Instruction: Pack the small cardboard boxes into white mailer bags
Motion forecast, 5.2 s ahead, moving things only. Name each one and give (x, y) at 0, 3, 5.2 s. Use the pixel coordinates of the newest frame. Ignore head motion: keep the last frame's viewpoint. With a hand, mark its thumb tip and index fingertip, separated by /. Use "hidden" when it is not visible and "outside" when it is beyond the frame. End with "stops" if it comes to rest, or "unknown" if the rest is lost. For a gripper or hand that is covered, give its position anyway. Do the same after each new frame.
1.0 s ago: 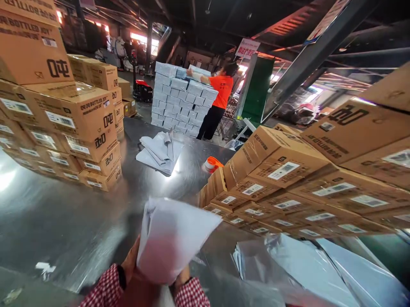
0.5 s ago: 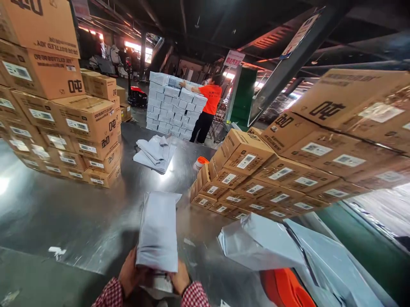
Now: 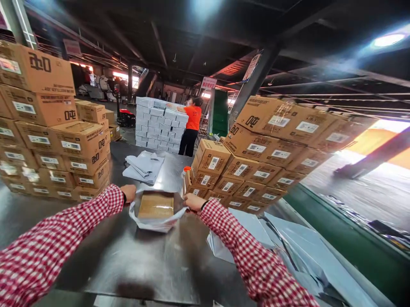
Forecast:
white mailer bag: (156, 222) (151, 265) (168, 258)
left hand: (133, 198)/(133, 201) (128, 248)/(126, 237) (171, 288)/(177, 253)
right hand: (183, 204)/(184, 206) (126, 244)/(132, 245) (272, 208)/(253, 216)

